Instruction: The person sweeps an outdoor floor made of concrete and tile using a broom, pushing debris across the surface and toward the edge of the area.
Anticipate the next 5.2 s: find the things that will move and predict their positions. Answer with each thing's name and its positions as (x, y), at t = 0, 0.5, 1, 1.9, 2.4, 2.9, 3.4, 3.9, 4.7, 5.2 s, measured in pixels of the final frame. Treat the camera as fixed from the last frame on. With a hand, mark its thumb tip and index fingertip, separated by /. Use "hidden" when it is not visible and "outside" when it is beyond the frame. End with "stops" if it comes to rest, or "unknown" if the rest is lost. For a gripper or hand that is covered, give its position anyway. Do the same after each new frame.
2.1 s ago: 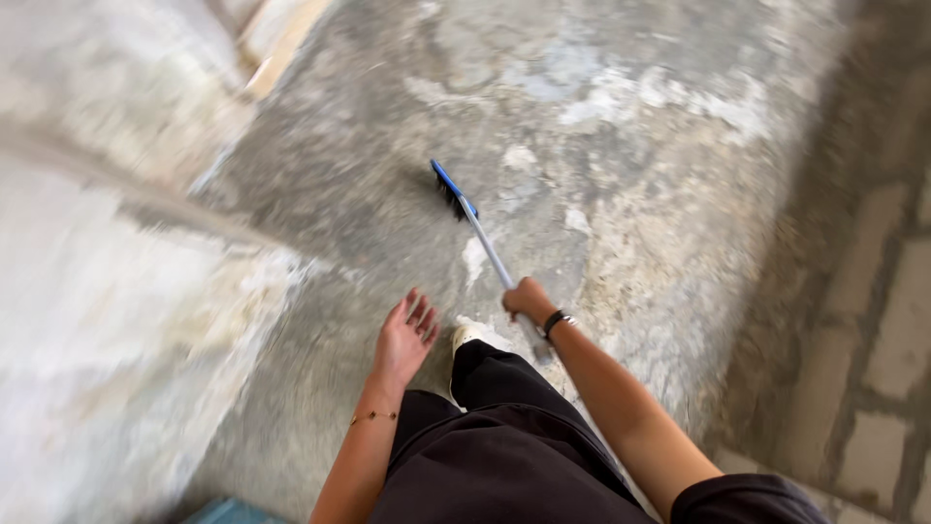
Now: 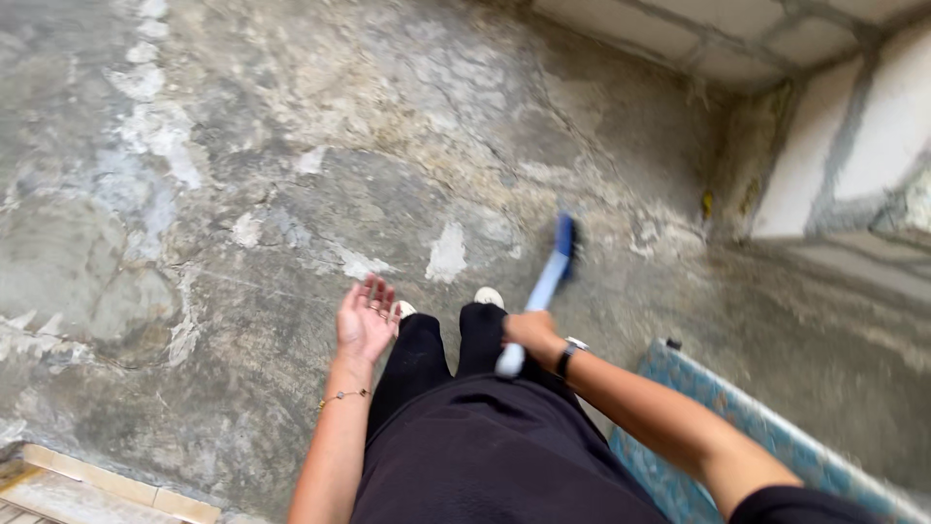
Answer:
blue broom with pale handle: (550, 279) (471, 245) (700, 325) (526, 154) (846, 194) (735, 121) (869, 137) (753, 130) (878, 86) (814, 55)
left hand: (359, 283)/(373, 276) (401, 283)/(416, 275) (456, 261)/(470, 258) (411, 158)/(426, 157) (565, 117)/(576, 117) (599, 143)/(610, 138) (597, 105)/(606, 102) (575, 169)/(583, 162) (623, 124)/(631, 120) (609, 73)/(617, 71)
right hand: (507, 320)/(509, 327) (514, 307)/(516, 316) (664, 362)/(660, 373) (568, 233)/(554, 230) (809, 233)/(804, 239) (721, 157)/(717, 166) (895, 200)/(893, 207) (720, 152)/(719, 163) (918, 151)/(908, 161) (765, 86)/(762, 99)

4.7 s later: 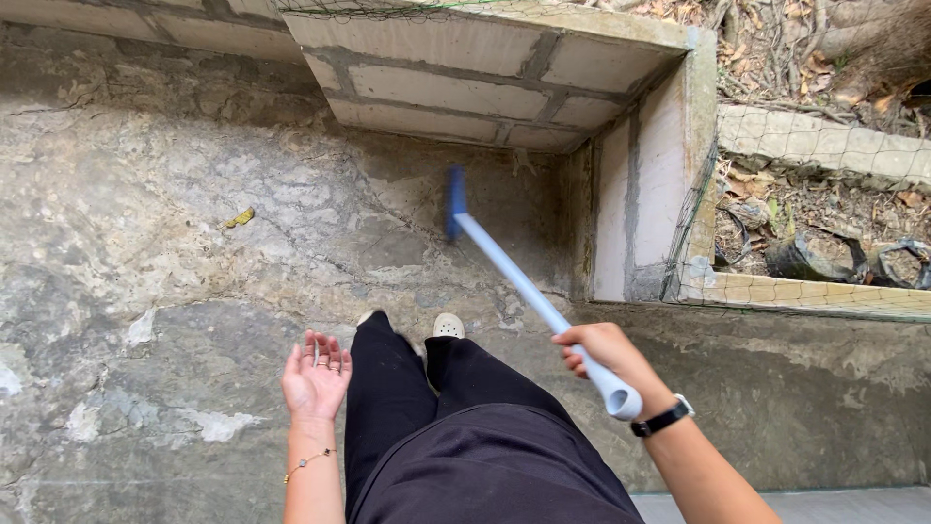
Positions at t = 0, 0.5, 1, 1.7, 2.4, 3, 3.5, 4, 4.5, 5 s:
blue broom with pale handle: (512, 272) (499, 209) (277, 138) (557, 163) (330, 82) (364, 127) (386, 126) (449, 74) outside (575, 24)
left hand: (297, 347)/(310, 336) (275, 293)/(289, 284) (245, 194)/(258, 189) (329, 120)/(343, 119) (335, 151)/(354, 159) (395, 158)/(400, 152) (416, 138)/(417, 133) (481, 104)/(485, 100) outside outside
right hand: (556, 338)/(557, 343) (462, 247)/(467, 257) (322, 185)/(330, 195) (537, 216)/(543, 222) (383, 146)/(386, 154) (410, 126)/(424, 107) (447, 47)/(462, 67) outside outside (545, 72)/(554, 65)

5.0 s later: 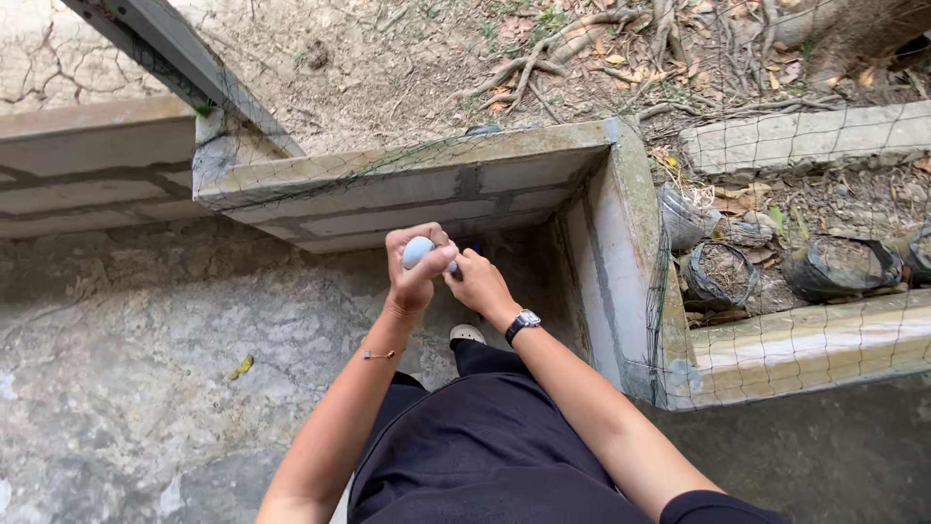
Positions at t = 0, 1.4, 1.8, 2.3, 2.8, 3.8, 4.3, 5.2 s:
blue broom with pale handle: (444, 259) (359, 293) (453, 281) (270, 323) (254, 331) (305, 299) (368, 317) (192, 351)
left hand: (447, 251)/(438, 262) (329, 350)/(340, 366) (391, 306)/(408, 326) (259, 357)/(274, 364) (6, 406)/(63, 380) (366, 364)/(371, 361) (379, 371)/(382, 361) (242, 445)/(253, 442)
right hand: (444, 276)/(452, 265) (353, 333)/(365, 323) (449, 310)/(457, 299) (301, 345)/(301, 340) (253, 334)/(259, 329) (299, 296)/(300, 299) (366, 321)/(365, 322) (197, 358)/(206, 363)

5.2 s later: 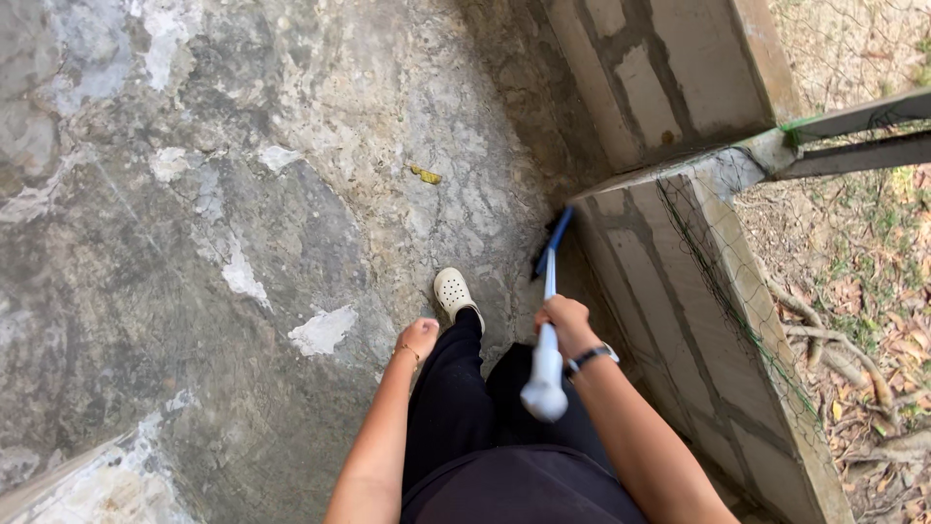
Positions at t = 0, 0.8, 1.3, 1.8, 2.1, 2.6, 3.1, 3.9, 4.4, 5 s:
blue broom with pale handle: (550, 288) (540, 225) (479, 149) (609, 125) (559, 57) (592, 47) outside outside outside outside
left hand: (435, 323)/(435, 324) (393, 346)/(395, 348) (420, 305)/(423, 303) (458, 216)/(457, 217) (469, 228)/(469, 232) (475, 174)/(473, 178) (422, 200)/(423, 204) (410, 120)/(413, 128) (414, 93)/(418, 103) (424, 5)/(435, 16)
right hand: (545, 299)/(542, 308) (534, 235)/(533, 239) (489, 154)/(490, 165) (598, 139)/(600, 148) (563, 69)/(565, 75) (572, 58)/(574, 68) (543, 10)/(541, 22) outside/(566, 2) outside outside

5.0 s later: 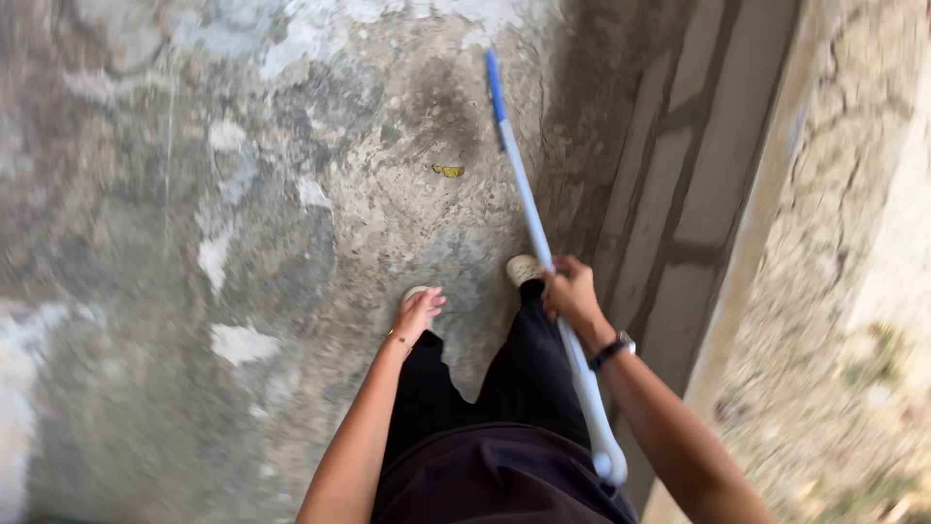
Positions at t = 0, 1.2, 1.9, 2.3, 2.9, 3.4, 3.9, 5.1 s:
blue broom with pale handle: (534, 226) (539, 229) (549, 203) (483, 387) (604, 107) (541, 252) (554, 246) (621, 131)
left hand: (430, 294)/(440, 294) (489, 420)/(492, 412) (491, 389)/(495, 383) (484, 391)/(487, 384) (497, 376)/(500, 373) (471, 339)/(472, 332) (478, 253)/(478, 243) (661, 29)/(648, 97)
right hand: (545, 270)/(546, 263) (582, 208)/(595, 218) (595, 220)/(608, 227) (521, 377)/(534, 370) (640, 129)/(646, 131) (593, 263)/(611, 257) (580, 244)/(584, 247) (587, 165)/(590, 180)

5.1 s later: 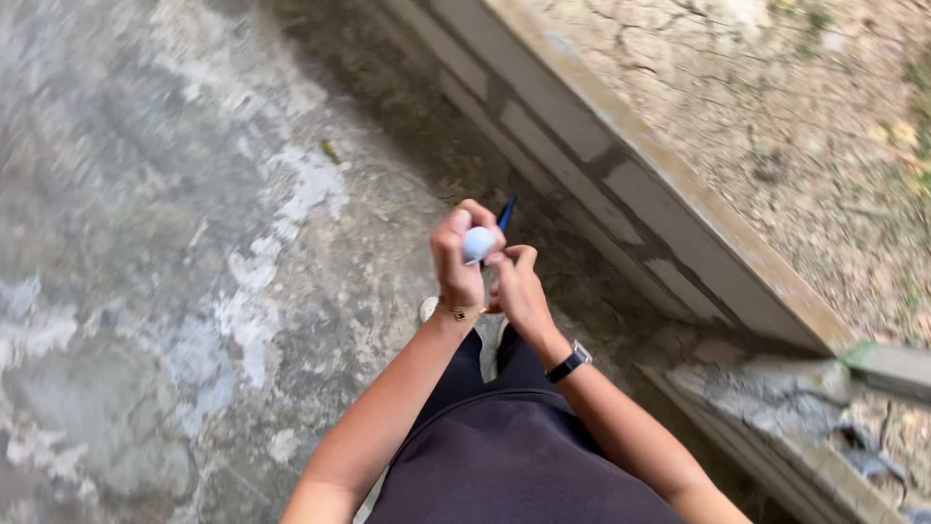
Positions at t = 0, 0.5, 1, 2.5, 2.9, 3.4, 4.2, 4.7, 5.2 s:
blue broom with pale handle: (492, 240) (653, 360) (497, 226) (475, 167) (363, 43) (487, 161) (327, 76) (443, 126) (501, 181)
left hand: (452, 223)/(485, 236) (633, 325)/(631, 355) (442, 182)/(450, 215) (430, 131)/(433, 153) (400, 76)/(397, 81) (429, 85)/(422, 110) (338, 117)/(336, 122) (331, 18)/(345, 64) (472, 103)/(463, 139)
right hand: (497, 259)/(508, 253) (601, 346)/(617, 344) (459, 231)/(471, 232) (441, 187)/(451, 187) (361, 85)/(366, 79) (473, 185)/(482, 186) (337, 134)/(337, 127) (446, 159)/(450, 159) (489, 192)/(494, 197)

